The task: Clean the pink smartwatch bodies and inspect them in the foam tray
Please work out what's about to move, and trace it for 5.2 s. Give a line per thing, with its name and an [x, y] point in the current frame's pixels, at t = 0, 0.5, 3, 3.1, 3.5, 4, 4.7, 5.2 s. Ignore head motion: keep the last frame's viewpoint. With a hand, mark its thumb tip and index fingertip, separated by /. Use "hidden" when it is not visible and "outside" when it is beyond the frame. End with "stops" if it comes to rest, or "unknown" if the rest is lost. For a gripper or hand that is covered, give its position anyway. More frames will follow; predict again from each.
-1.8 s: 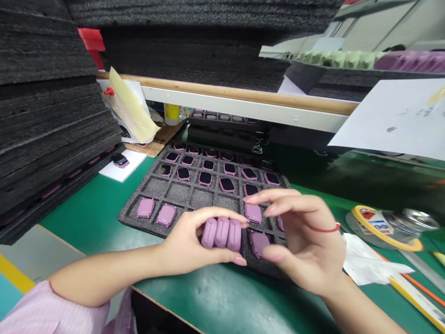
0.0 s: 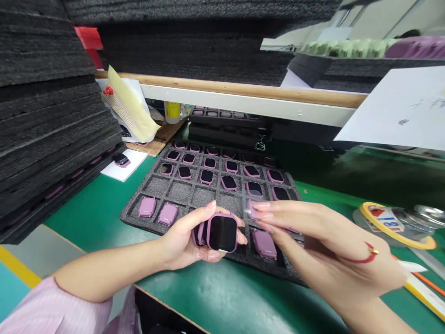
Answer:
stack of three pink smartwatch bodies: [217, 232] [217, 232] [214, 219] [218, 222] [216, 223] [215, 224] [217, 228] [217, 230]
pink smartwatch body: hidden hidden [216, 219] [223, 221] [221, 223] [219, 225] [221, 228] [221, 229]
left hand: [221, 202]/[239, 225] [220, 201]/[239, 225] [224, 194]/[229, 215] [225, 194]/[235, 220] [219, 191]/[230, 226] [216, 189]/[243, 218] [216, 192]/[243, 224] [218, 194]/[245, 226]
right hand: [262, 220]/[255, 217] [257, 280]/[221, 261] unknown

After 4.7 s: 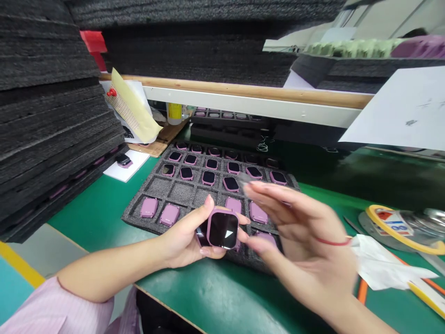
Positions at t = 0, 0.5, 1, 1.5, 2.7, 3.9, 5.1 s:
stack of three pink smartwatch bodies: [218, 229] [220, 231] [218, 235] [211, 235] [217, 217] [219, 222] [184, 191]
pink smartwatch body: [223, 229] [224, 230] [228, 238] [233, 215] [204, 196] stops
left hand: [218, 193]/[245, 226] [220, 195]/[247, 228] [228, 205]/[231, 230] [229, 200]/[237, 225] [214, 187]/[228, 219] [215, 188]/[232, 226] [249, 263]/[240, 272]
right hand: [246, 234]/[263, 195] [261, 266]/[224, 252] [216, 249]/[222, 214] [227, 220]/[228, 196] [227, 214]/[229, 222] [223, 246]/[211, 230] [180, 196]/[183, 185]

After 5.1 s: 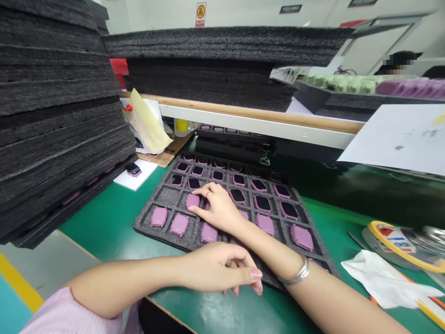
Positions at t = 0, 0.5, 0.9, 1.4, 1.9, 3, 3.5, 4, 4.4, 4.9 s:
stack of four pink smartwatch bodies: hidden hidden hidden [204, 184] [218, 189] [234, 240] [247, 243] [248, 244] [243, 243] [234, 243]
left hand: [264, 275]/[255, 283] [230, 221]/[229, 224] [187, 176]/[183, 169] [193, 174]/[188, 176] [209, 190]/[201, 185] [238, 206]/[241, 229] [234, 211]/[249, 222] [233, 212]/[250, 227] [269, 267]/[260, 237] [260, 270]/[253, 232]

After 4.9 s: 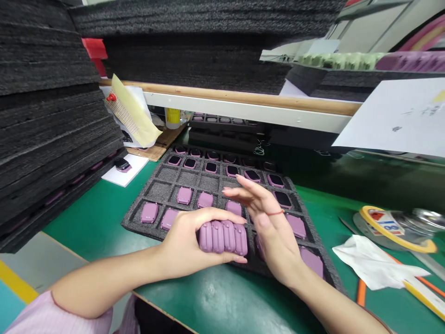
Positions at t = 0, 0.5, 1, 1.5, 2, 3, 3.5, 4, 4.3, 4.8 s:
stack of four pink smartwatch bodies: [222, 238] [227, 246] [234, 235] [235, 234] [236, 234] [225, 229] [232, 231] stops
left hand: [248, 264]/[242, 226] [248, 265]/[250, 234] [247, 273]/[225, 184] [254, 268]/[246, 219] [240, 237]/[240, 216] [250, 255]/[232, 214] [242, 263]/[235, 209] [242, 259]/[241, 211] [248, 261]/[238, 211] [233, 246]/[236, 214]
right hand: [254, 219]/[239, 179] [248, 225]/[212, 195] [209, 249]/[238, 176] [214, 253]/[241, 179] [215, 245]/[242, 181] [210, 236]/[228, 182] [211, 247]/[237, 181] [216, 247]/[243, 180] [215, 252]/[241, 181] [218, 243]/[238, 180]

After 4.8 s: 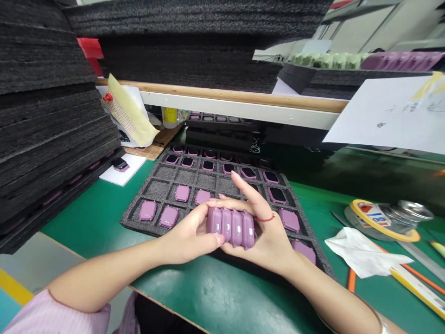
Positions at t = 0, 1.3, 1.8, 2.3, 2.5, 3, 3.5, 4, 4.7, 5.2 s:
stack of four pink smartwatch bodies: [231, 226] [231, 228] [234, 225] [218, 222] [219, 223] [223, 229] stops
orange plastic pry stick: [352, 280] [352, 280] [352, 280] [352, 280] [352, 280] [397, 294] [419, 258] [280, 228] [279, 236] [282, 237]
left hand: [229, 238]/[232, 209] [227, 236]/[229, 214] [241, 243]/[232, 211] [245, 252]/[226, 210] [244, 249]/[228, 212] [246, 254]/[230, 220] [247, 258]/[231, 223] [246, 258]/[230, 223] stops
right hand: [215, 237]/[233, 175] [215, 235]/[232, 174] [215, 237]/[235, 172] [206, 236]/[223, 177] [223, 244]/[231, 186] [412, 306]/[421, 321] [368, 242]/[370, 254] [238, 230]/[239, 245] [233, 233]/[238, 247] [231, 232]/[238, 246]

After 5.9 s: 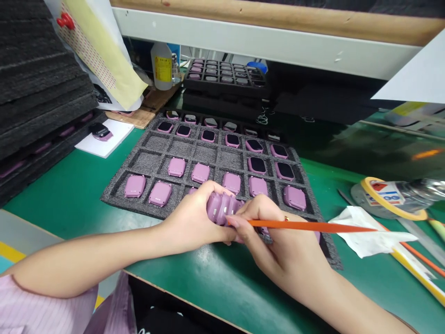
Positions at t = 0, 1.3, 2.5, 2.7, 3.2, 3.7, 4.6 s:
stack of four pink smartwatch bodies: [223, 209] [223, 207] [223, 209] [225, 213] [226, 213] [225, 214] [227, 220]
orange plastic pry stick: [306, 225] [302, 224] [364, 261] [364, 261] [364, 261] [364, 261] hidden
small white wipe: hidden hidden outside outside outside outside [251, 239]
left hand: [244, 239]/[229, 202] [243, 236]/[229, 201] [244, 232]/[228, 198] [249, 237]/[230, 202] [252, 237]/[232, 203] [247, 239]/[231, 205] [254, 255]/[233, 210]

